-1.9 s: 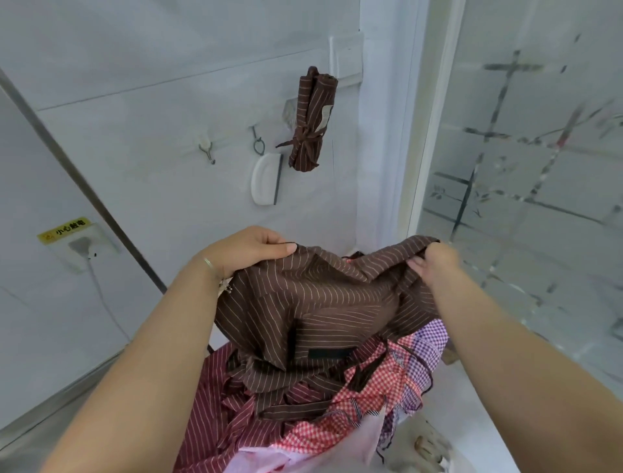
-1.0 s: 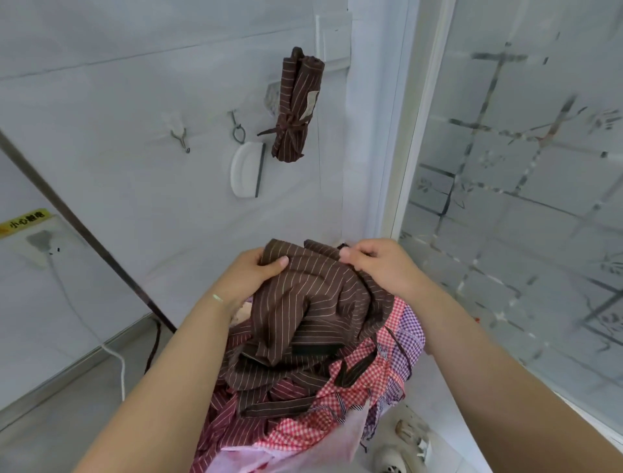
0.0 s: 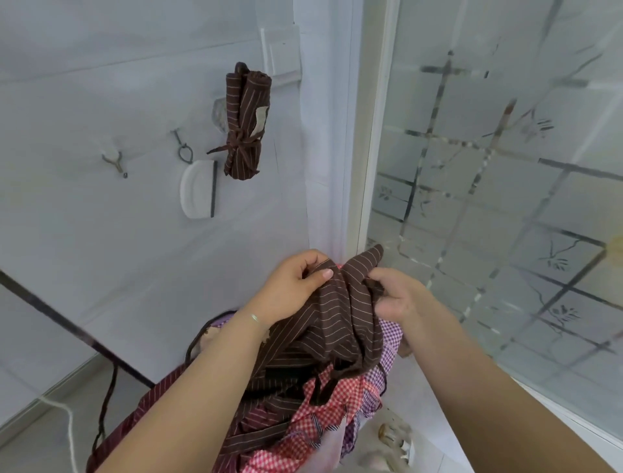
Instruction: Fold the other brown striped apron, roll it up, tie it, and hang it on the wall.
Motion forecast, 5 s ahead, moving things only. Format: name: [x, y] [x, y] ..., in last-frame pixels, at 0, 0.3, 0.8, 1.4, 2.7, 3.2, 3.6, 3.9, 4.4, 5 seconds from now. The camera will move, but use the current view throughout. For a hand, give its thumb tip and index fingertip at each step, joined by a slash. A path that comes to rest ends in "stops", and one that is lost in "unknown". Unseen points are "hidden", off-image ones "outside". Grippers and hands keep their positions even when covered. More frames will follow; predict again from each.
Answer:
brown striped apron with coffee logo: [321, 336] [326, 331] [333, 319] [332, 314] [304, 273] [325, 283] [338, 289] [334, 283] [365, 298] [391, 286]
left hand: [331, 270]/[336, 275] [359, 250]/[365, 248] [375, 218]/[372, 217] [359, 200]/[364, 182] [215, 104]/[232, 118] [208, 172]/[218, 188] [223, 163]/[235, 181] [262, 146]/[273, 155] [369, 172]/[379, 168] [396, 189]/[383, 183]
right hand: [355, 279]/[346, 275] [386, 217]/[375, 192] [374, 228]/[374, 155] [362, 207]/[365, 207] [393, 207]/[400, 206] [395, 171]/[396, 170] [444, 108]/[441, 173] [443, 163]/[449, 159] [376, 160]/[373, 165] [405, 134]/[406, 135]

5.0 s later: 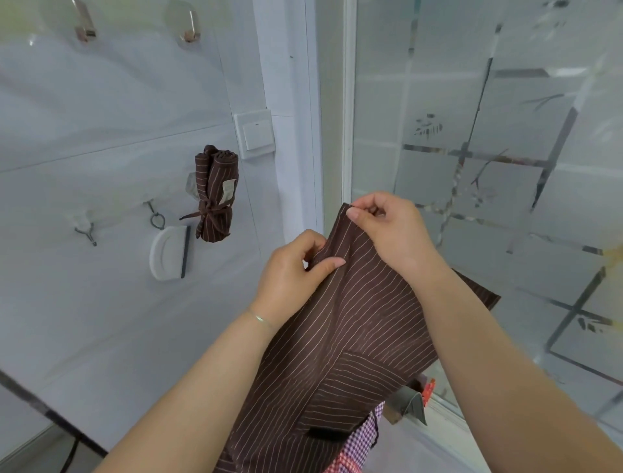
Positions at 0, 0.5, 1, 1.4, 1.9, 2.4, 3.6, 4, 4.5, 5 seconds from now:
brown striped apron with coffee logo: [336, 356] [335, 346] [284, 353] [269, 402] outside outside [258, 438] [253, 447] [257, 452] [256, 441]
left hand: [342, 257]/[326, 253] [328, 303]/[300, 310] [240, 329]/[233, 352] [241, 396]/[229, 404] outside/[328, 454] [218, 466]/outside [125, 445]/[102, 460] [90, 433]/[61, 470] [194, 435]/[194, 431] [92, 360]/[97, 370]
right hand: [347, 207]/[348, 208] [371, 177]/[370, 178] [448, 224]/[443, 229] [449, 294]/[442, 297] [460, 333]/[461, 342] [393, 342]/[394, 337] [225, 410]/[223, 409] [224, 411]/[218, 406] [203, 419]/[204, 419] [211, 412]/[214, 411]

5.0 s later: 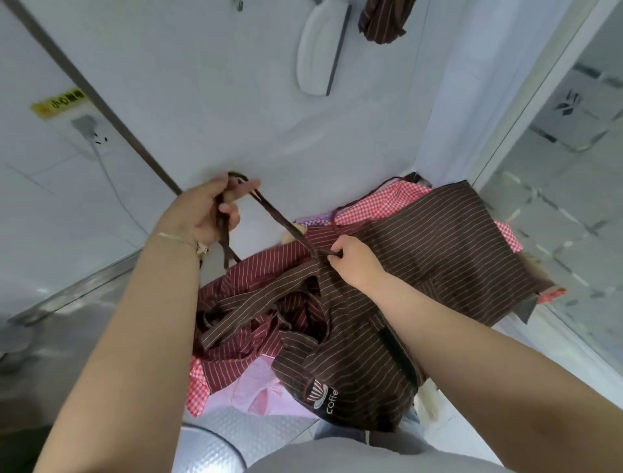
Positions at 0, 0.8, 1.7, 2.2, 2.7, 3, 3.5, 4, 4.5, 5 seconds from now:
brown striped apron with coffee logo: [380, 293] [381, 292] [398, 295] [393, 302] [390, 302] [389, 307] [381, 314] [376, 326] stops
left hand: [232, 176]/[239, 187] [323, 335]/[322, 314] [348, 340]/[346, 331] [274, 329]/[228, 346] [308, 372]/[297, 363] [311, 370]/[304, 372] [295, 360]/[291, 373] [294, 428]/[298, 418] [301, 400]/[291, 402] [276, 426]/[264, 406]
right hand: [330, 254]/[332, 253] [343, 239]/[341, 237] [404, 345]/[398, 358] [408, 356]/[392, 355] [371, 394]/[363, 393] [367, 393]/[359, 393] [352, 399]/[334, 402] [340, 400]/[331, 402] [305, 421]/[306, 419] [334, 411]/[313, 401]

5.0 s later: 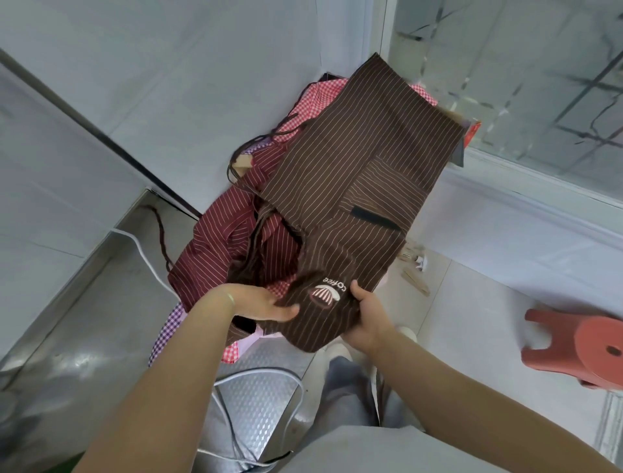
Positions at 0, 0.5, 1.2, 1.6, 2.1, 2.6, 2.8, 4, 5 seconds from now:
brown striped apron with coffee logo: [346, 195] [344, 193] [342, 197] [344, 197] [347, 187] [348, 169] [345, 163] [333, 157] [346, 162]
left hand: [305, 310]/[287, 314] [287, 276]/[271, 276] [263, 353]/[261, 343] [347, 261]/[348, 245] [396, 260]/[357, 228] [347, 240]/[346, 240] [312, 236]/[319, 237] [308, 143]/[291, 141] [316, 157]/[310, 160]
right hand: [347, 282]/[327, 287] [352, 284]/[326, 296] [324, 327]/[321, 336] [321, 350]/[325, 348] [411, 204]/[403, 218] [434, 152]/[452, 128] [418, 112]/[407, 116] [345, 112]/[340, 110] [371, 97]/[362, 86]

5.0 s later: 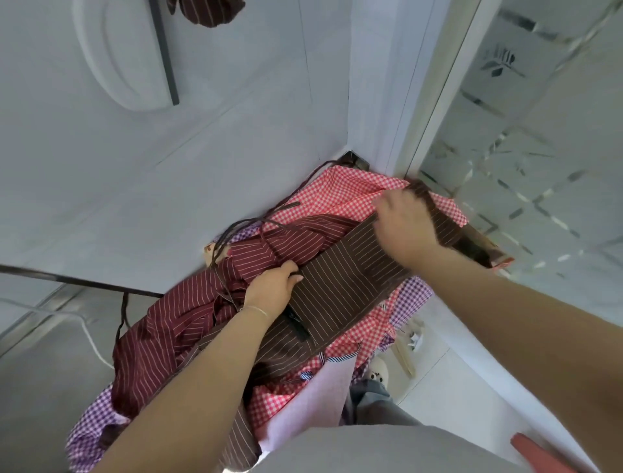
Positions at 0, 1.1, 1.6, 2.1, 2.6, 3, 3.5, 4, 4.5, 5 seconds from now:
brown striped apron with coffee logo: [331, 288] [303, 319] [300, 316] [317, 311] [372, 285] [393, 227] [396, 166] [254, 311] [233, 354] [269, 341]
left hand: [298, 271]/[294, 267] [184, 322]/[191, 307] [286, 347]/[304, 348] [247, 293]/[276, 282] [150, 37]/[222, 63] outside outside [181, 328]/[182, 317] [183, 356]/[161, 343] [280, 252]/[273, 271]
right hand: [381, 222]/[376, 203] [286, 297]/[293, 285] [261, 294]/[273, 297] [293, 227]/[295, 233] [499, 11]/[407, 82] [508, 72]/[432, 86] [434, 72]/outside [220, 387]/[218, 373] [264, 357]/[268, 387] [347, 281]/[338, 293]

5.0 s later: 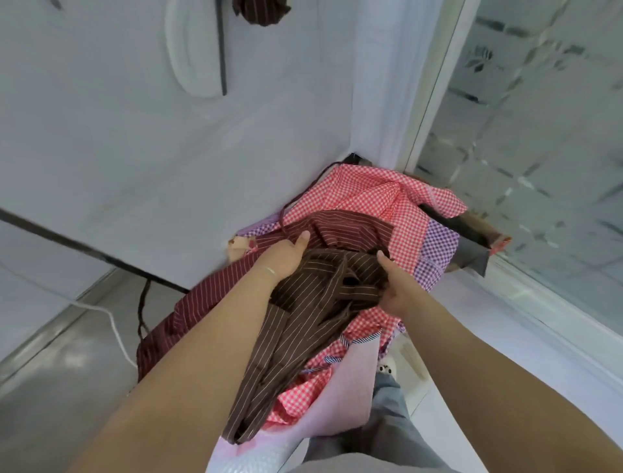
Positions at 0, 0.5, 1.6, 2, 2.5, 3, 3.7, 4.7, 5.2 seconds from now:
brown striped apron with coffee logo: [302, 317] [333, 297] [322, 304] [320, 312] [313, 305] [312, 318] [311, 322] [316, 311] [322, 313]
left hand: [309, 231]/[299, 255] [346, 249]/[358, 237] [289, 285]/[273, 278] [272, 302]/[253, 289] [299, 375]/[272, 325] [253, 328]/[255, 294] [272, 364]/[266, 321] [257, 316]/[253, 319] [252, 325]/[234, 330]
right hand: [371, 254]/[362, 269] [399, 259]/[389, 253] [370, 280]/[366, 281] [408, 296]/[403, 299] [301, 315]/[308, 309] [287, 334]/[301, 282] [357, 226]/[343, 220] [402, 251]/[389, 241] [292, 376]/[308, 385]

